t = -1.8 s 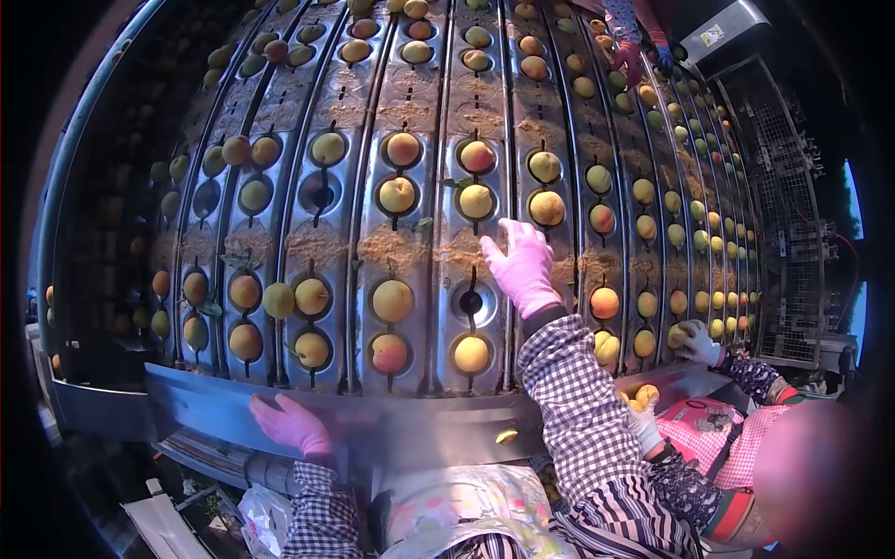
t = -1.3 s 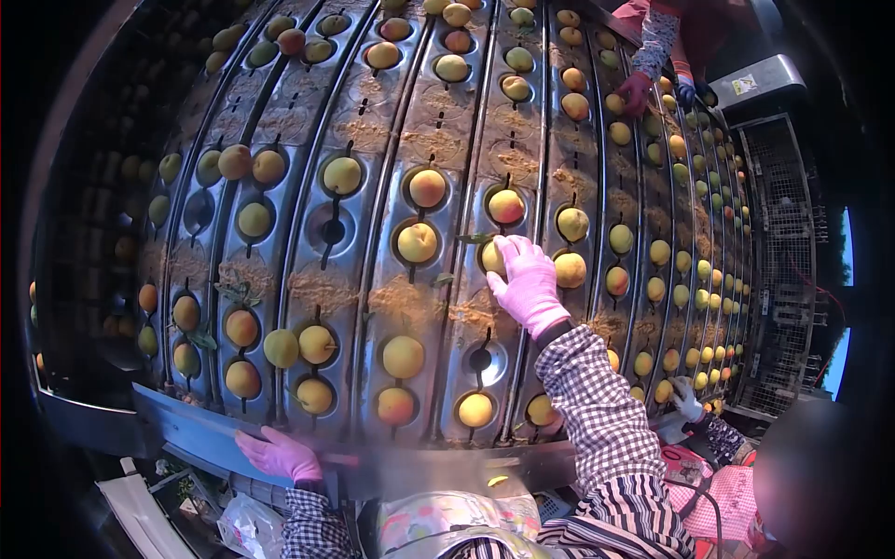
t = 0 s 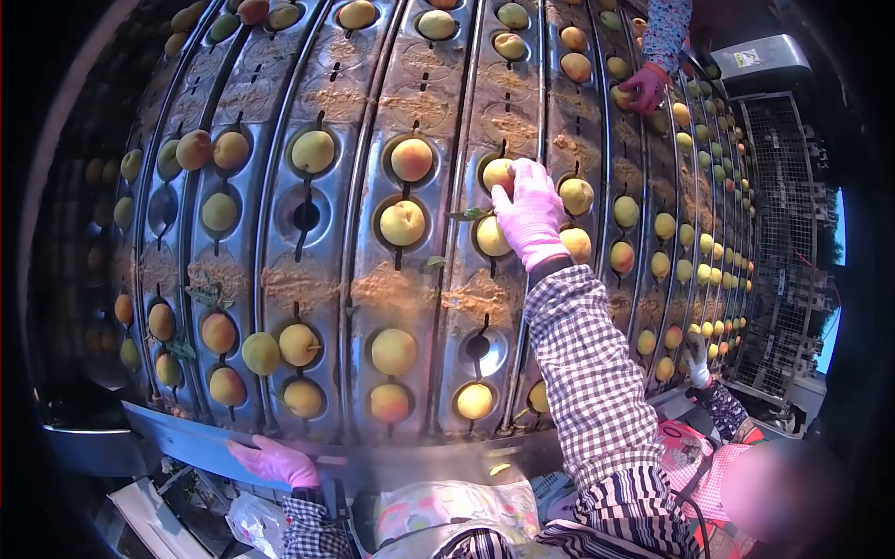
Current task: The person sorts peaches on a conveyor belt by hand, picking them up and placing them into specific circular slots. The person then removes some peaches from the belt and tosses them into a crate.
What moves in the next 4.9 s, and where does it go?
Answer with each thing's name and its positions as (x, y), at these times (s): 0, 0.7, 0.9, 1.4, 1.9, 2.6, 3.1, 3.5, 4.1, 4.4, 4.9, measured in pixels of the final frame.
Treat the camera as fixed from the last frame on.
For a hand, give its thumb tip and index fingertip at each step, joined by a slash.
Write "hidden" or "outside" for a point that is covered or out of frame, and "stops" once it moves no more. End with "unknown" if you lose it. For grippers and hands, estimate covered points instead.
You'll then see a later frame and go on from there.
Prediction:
orange-yellow peach: (194, 150) (194, 150) (194, 150) (194, 150) (194, 150) (194, 150) (194, 150) (194, 150) (259, 185) (299, 206) (298, 213)
left hand: (252, 436)/(227, 441) (208, 425)/(188, 429) (195, 420)/(177, 424) (191, 419)/(173, 422) (191, 419)/(173, 423) (193, 420)/(173, 423) (193, 420)/(173, 424) (188, 419)/(166, 421) (155, 406)/(136, 407) (150, 402)/(135, 405) (147, 400)/(134, 404)
right hand: (498, 190)/(513, 169) (522, 253)/(547, 231) (504, 259)/(532, 234) (450, 239)/(482, 201) (385, 238)/(425, 207) (404, 175)/(413, 140) (384, 173)/(397, 134) (299, 171)/(295, 135) (192, 178)/(193, 133) (276, 222)/(307, 178) (303, 234)/(296, 186)

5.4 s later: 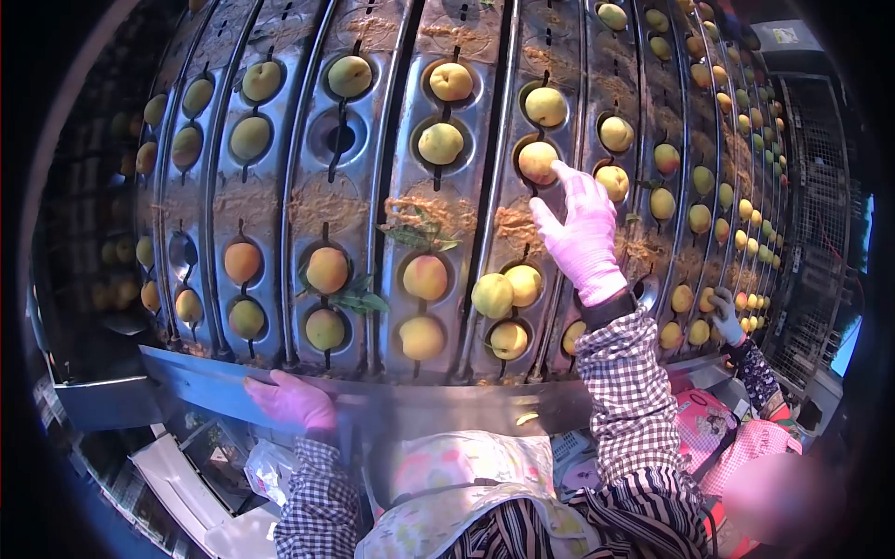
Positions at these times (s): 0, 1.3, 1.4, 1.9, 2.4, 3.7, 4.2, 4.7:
yellow-green peach: (492, 295) (645, 294) (645, 294) (613, 267) (590, 299) hidden hidden hidden
red and yellow peach: outside outside outside outside outside outside (347, 44) (333, 135)
left hand: (271, 371)/(244, 378) (242, 361)/(219, 368) (237, 360)/(214, 368) (210, 357)/(190, 362) (212, 356)/(190, 363) (215, 359)/(187, 361) (210, 366)/(190, 369) (181, 346)/(160, 352)
right hand: (533, 209)/(552, 167) (640, 304)/(659, 287) (639, 300)/(658, 287) (600, 260)/(626, 244) (432, 155)/(448, 121) outside (343, 55)/(345, 12) (336, 158)/(324, 107)

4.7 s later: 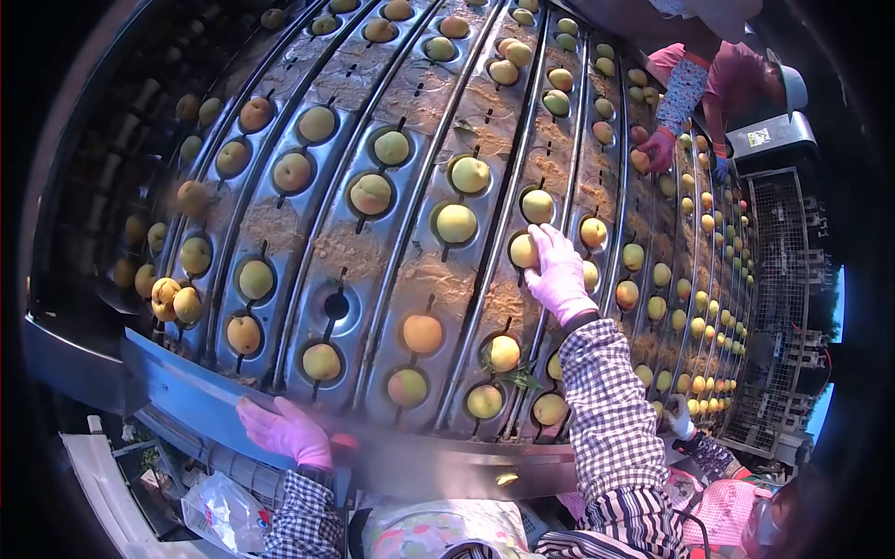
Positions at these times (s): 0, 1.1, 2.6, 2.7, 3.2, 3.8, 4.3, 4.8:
blushed yellow peach: hidden hidden (248, 365) (248, 365) (209, 334) (297, 300) (316, 310) (330, 311)
left hand: (277, 400)/(240, 400) (249, 379)/(218, 388) (255, 377)/(215, 384) (250, 373)/(209, 380) (209, 354)/(186, 339) (198, 346)/(173, 339) stops
right hand: (530, 269)/(533, 228) (587, 236)/(604, 219) (314, 332)/(302, 272) (266, 355)/(245, 297) (206, 356)/(203, 320) (280, 329)/(287, 278) (339, 331)/(336, 285) (329, 332)/(328, 290)

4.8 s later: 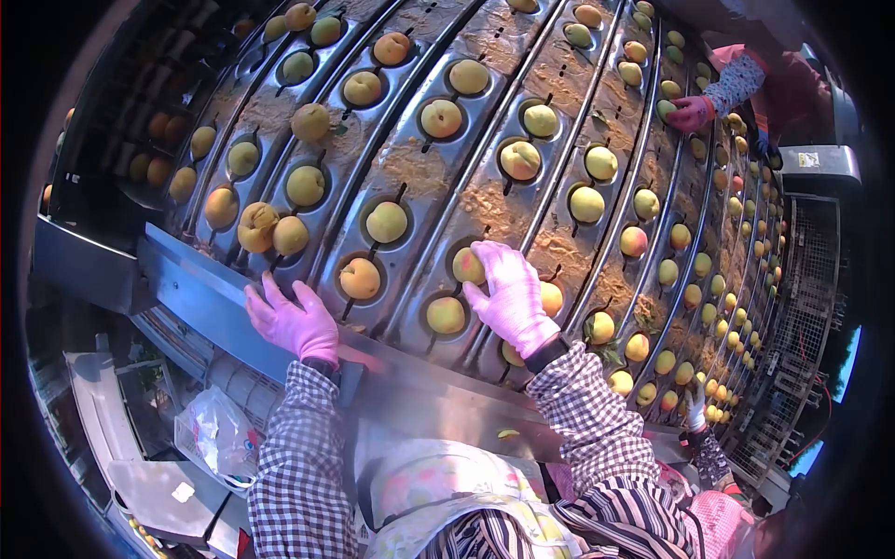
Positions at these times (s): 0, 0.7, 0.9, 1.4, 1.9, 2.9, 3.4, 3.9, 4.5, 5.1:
left hand: (296, 287)/(263, 276) (289, 283)/(259, 274) (279, 281)/(250, 272) (231, 261)/(200, 264) (218, 253)/(189, 263) (221, 253)/(189, 261) (218, 252)/(188, 261) (218, 250)/(187, 258) (187, 231)/(161, 238) (178, 226)/(152, 232)
right hand: (469, 287)/(477, 246) (611, 261)/(633, 238) (625, 249)/(645, 228) (637, 214)/(660, 203) (627, 190)/(646, 178) (593, 165)/(614, 155) (511, 174)/(526, 148) (517, 159)/(542, 137) (531, 108)/(557, 97) (452, 110)/(477, 77)

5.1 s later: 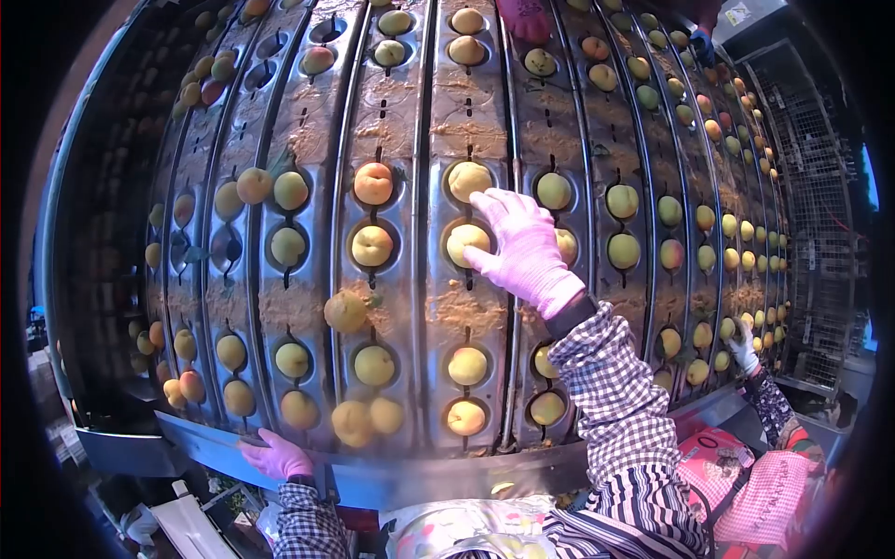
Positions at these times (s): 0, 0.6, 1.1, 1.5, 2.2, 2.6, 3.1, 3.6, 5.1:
golden peach: (345, 312) (345, 312) (345, 312) (345, 312) (345, 312) (345, 312) (345, 312) (345, 312) (218, 243)
left hand: (258, 430)/(235, 443) (260, 430)/(237, 441) (262, 430)/(238, 442) (262, 432)/(238, 443) (243, 426)/(221, 436) (218, 418)/(199, 427) (213, 415)/(193, 425) (212, 414)/(193, 424) (206, 415)/(185, 422)
right hand: (479, 243)/(486, 195) (458, 191)/(485, 165) (450, 205)/(444, 165) (372, 267)/(365, 231) (360, 263)/(362, 228) (357, 231)/(373, 202) (353, 199)/(369, 155) (354, 202)/(376, 167) (214, 264)/(211, 228)

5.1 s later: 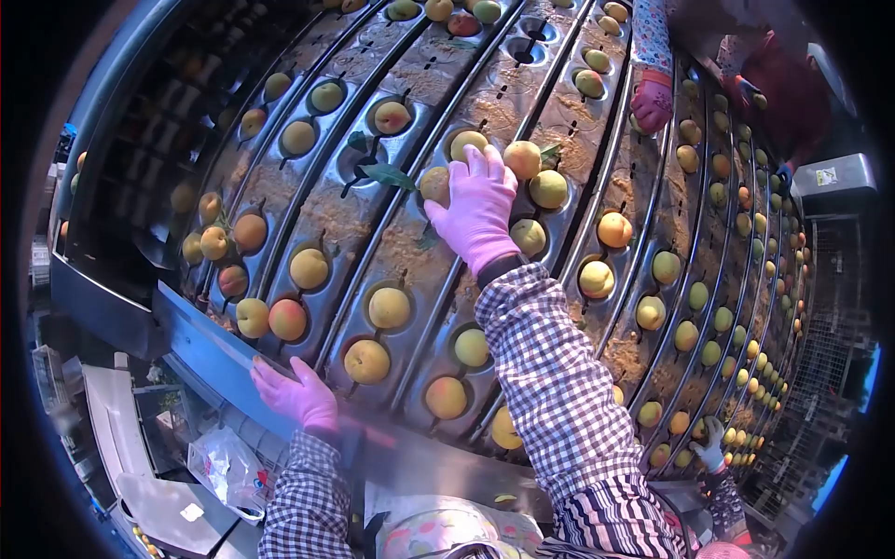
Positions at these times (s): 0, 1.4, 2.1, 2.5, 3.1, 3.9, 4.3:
green peach: (548, 189) (548, 189) (547, 186) (541, 179) (543, 183) (533, 179) (533, 179)
left hand: (292, 360)/(252, 357) (235, 326)/(209, 319) (233, 327)/(209, 320) (233, 327)/(209, 320) (228, 323)/(206, 317) (194, 292)/(176, 287) (194, 292)/(176, 287)
right hand: (431, 207)/(455, 169) (454, 169)/(474, 137) (546, 207)/(567, 172) (540, 198)/(553, 163) (545, 202)/(556, 166) (519, 251)/(535, 214) (461, 217)/(478, 176)

